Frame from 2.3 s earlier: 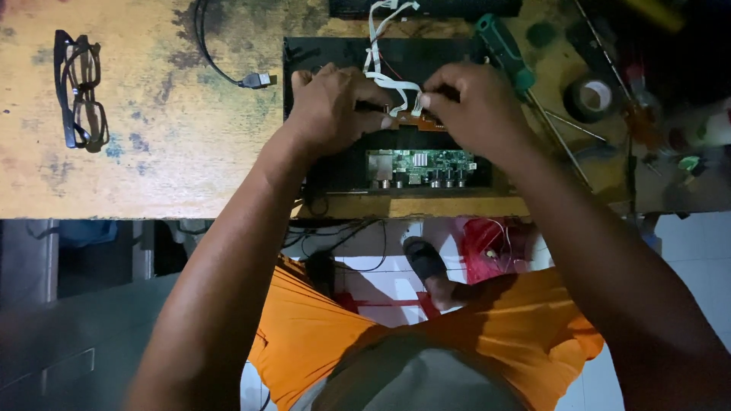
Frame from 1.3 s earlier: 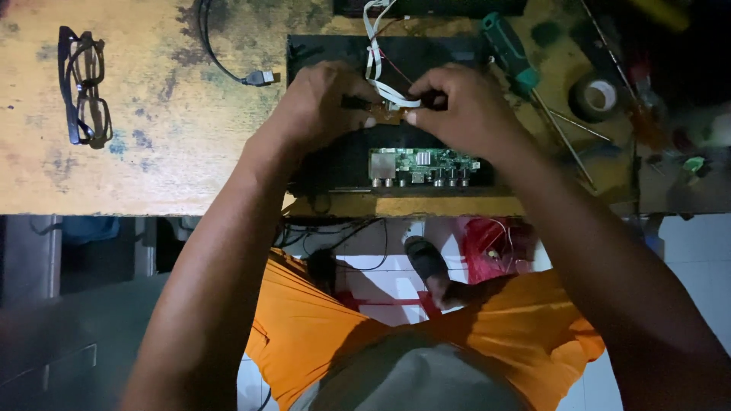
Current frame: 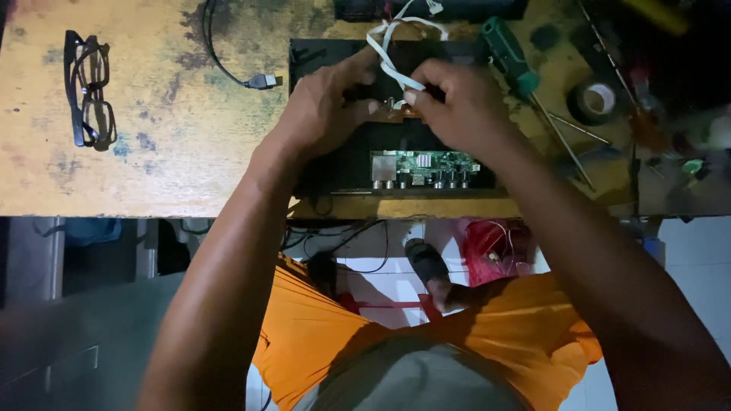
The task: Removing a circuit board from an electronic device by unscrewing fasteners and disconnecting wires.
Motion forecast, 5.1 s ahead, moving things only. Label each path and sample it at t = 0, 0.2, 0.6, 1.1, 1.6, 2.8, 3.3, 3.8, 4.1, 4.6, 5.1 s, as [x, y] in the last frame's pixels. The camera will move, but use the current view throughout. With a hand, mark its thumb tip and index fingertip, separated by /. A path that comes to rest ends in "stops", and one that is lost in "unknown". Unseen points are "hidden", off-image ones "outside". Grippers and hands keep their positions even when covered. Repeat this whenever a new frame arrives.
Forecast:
narrow orange and green circuit board with white ribbon cables: [394, 113] [392, 110] [404, 109] [432, 116] [430, 118] [411, 120] [416, 121] [414, 121] stops
left hand: [372, 105]/[383, 45] [374, 77]/[387, 73] [405, 77]/[392, 80] [396, 85]/[393, 101] [405, 109]/[398, 93] [379, 107]/[379, 85] [382, 118]/[386, 113] [381, 120]/[386, 111] [383, 120]/[386, 113] [375, 119]/[380, 125] [379, 115]/[386, 121]
right hand: [408, 93]/[411, 95] [410, 98]/[408, 91] [435, 109]/[405, 96] [410, 48]/[409, 47] [429, 10]/[410, 7] [414, 88]/[413, 80] [428, 78]/[427, 73] [432, 103]/[428, 98] [426, 99]/[429, 101] [425, 99]/[427, 98] [427, 111]/[428, 100]

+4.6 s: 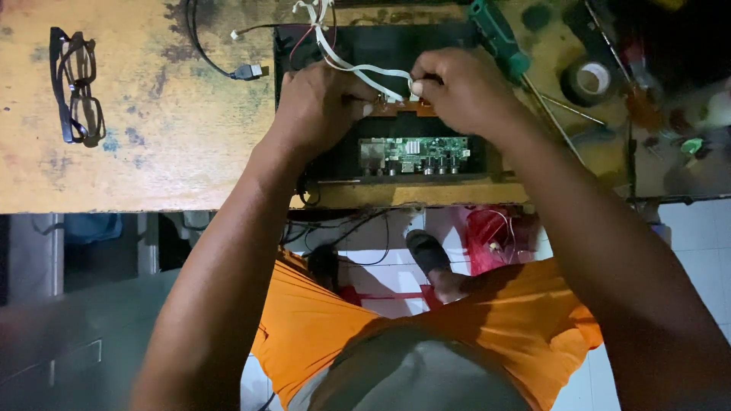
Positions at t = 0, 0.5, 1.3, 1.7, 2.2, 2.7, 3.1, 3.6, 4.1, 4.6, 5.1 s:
narrow orange and green circuit board with white ribbon cables: [401, 107] [397, 108] [395, 110] [397, 107] [399, 109] [393, 107] stops
left hand: [363, 106]/[368, 112] [367, 102]/[373, 108] [365, 103]/[372, 105] [364, 100]/[377, 97] [362, 97]/[374, 102] [364, 101]/[374, 101] [364, 104]/[366, 115] [365, 102]/[363, 111] [363, 101]/[375, 103] stops
right hand: [413, 84]/[415, 83] [416, 96]/[417, 85] [419, 98]/[419, 91] [411, 97]/[416, 96] [417, 96]/[412, 84] [403, 84]/[402, 77] [394, 96]/[400, 84] [395, 97]/[406, 93] [396, 97]/[409, 94] stops

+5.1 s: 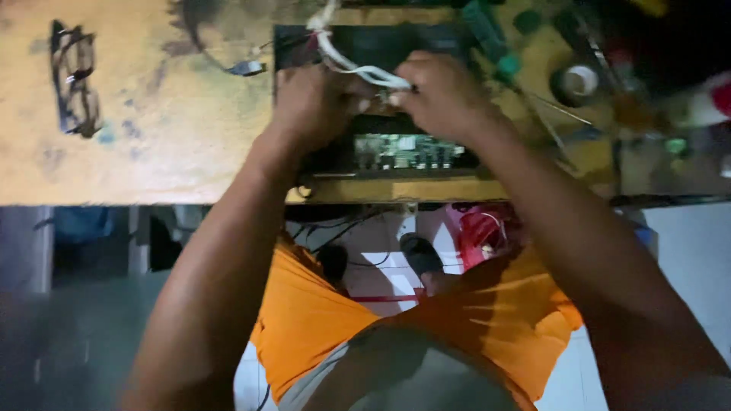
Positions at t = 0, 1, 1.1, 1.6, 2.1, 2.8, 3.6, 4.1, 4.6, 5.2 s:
narrow orange and green circuit board with white ribbon cables: [383, 105] [404, 111] stops
blue-handled pliers: [571, 135] [540, 162] [540, 164] [569, 155] [658, 133] [564, 122] [470, 112] stops
left hand: [364, 102]/[369, 98] [360, 102]/[364, 95] [360, 100]/[372, 102] [361, 98]/[370, 111] [361, 99]/[372, 99] [359, 100]/[367, 113] [362, 103]/[373, 102] [358, 102]/[371, 109] stops
right hand: [394, 95]/[402, 95] [544, 206]/[551, 168] [547, 207]/[552, 168] [584, 185]/[586, 159] [663, 177]/[624, 129] [523, 148]/[531, 139] [497, 135]/[490, 113] [501, 129]/[490, 102] [497, 127]/[484, 106] [507, 114]/[484, 96]

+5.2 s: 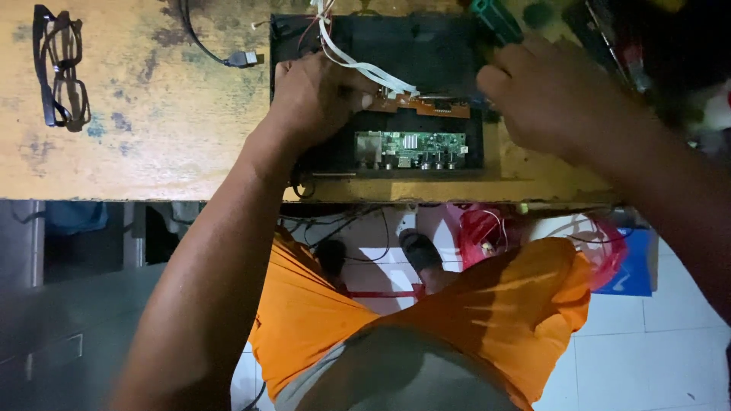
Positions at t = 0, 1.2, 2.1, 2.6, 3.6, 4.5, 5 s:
blue-handled pliers: [480, 102] [475, 101] [474, 94] [519, 76] [529, 107] [523, 113] [523, 113]
left hand: [363, 97]/[371, 103] [361, 94]/[374, 98] [361, 91]/[369, 102] [365, 92]/[362, 107] [343, 107]/[360, 85] [336, 107]/[340, 98] [343, 102]/[350, 90]
right hand: [518, 110]/[494, 90] [506, 127]/[492, 104] [502, 119]/[496, 104] [527, 117]/[544, 86] [518, 144]/[558, 133] [581, 117]/[581, 105] [620, 91]/[630, 82]

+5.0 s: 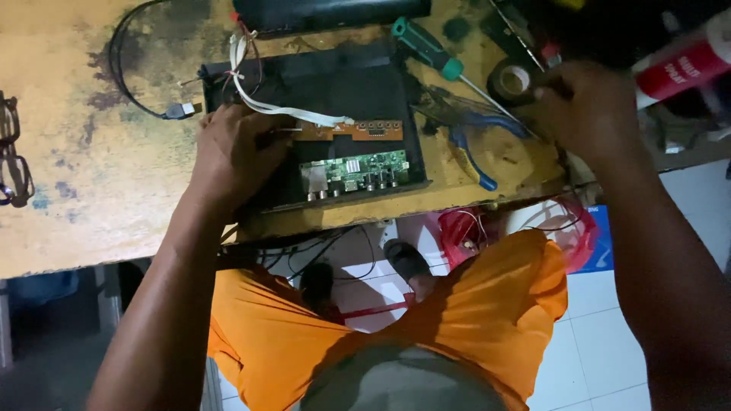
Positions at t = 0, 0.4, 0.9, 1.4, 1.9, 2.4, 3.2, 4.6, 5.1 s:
right hand: [540, 91]/[548, 81] [534, 96]/[533, 87] [537, 117]/[527, 107] [477, 106]/[483, 110] [469, 103]/[472, 97] [478, 99]/[467, 92] [556, 61]/[558, 67] [540, 64]/[544, 47] [479, 95]/[493, 75]

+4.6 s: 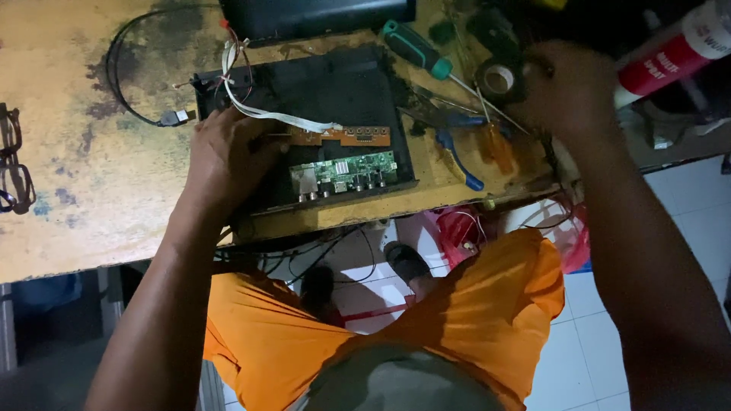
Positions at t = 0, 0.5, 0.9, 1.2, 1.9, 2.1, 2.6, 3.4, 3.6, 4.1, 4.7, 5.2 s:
narrow orange and green circuit board with white ribbon cables: [333, 137] [333, 135] [332, 134] [326, 125] [324, 120] [319, 119] [332, 108] [336, 117] [337, 125] [331, 115] [329, 109] [337, 124]
orange-handled screwdriver: [489, 120] [489, 120] [491, 126] [494, 119] [503, 92] [482, 112] [468, 139] [545, 187] [520, 195] [502, 177] [514, 146] [516, 138]
left hand: [281, 141]/[281, 127] [281, 142]/[277, 132] [291, 140]/[283, 121] [283, 130]/[300, 113] [281, 124]/[290, 115] [282, 126]/[287, 121] [281, 138]/[285, 116] [274, 133]/[280, 115] [277, 132]/[286, 116] [276, 128]/[276, 113] [275, 129]/[270, 119] [271, 126]/[269, 122]
right hand: [527, 64]/[531, 47] [466, 96]/[480, 76] [474, 98]/[475, 85] [525, 83]/[518, 89] [445, 95]/[432, 97] [425, 110]/[414, 106] [398, 124]/[390, 122] [486, 155]/[461, 152] [467, 154]/[454, 153] [443, 136]/[439, 126] [447, 99]/[450, 87] [441, 111]/[424, 112]

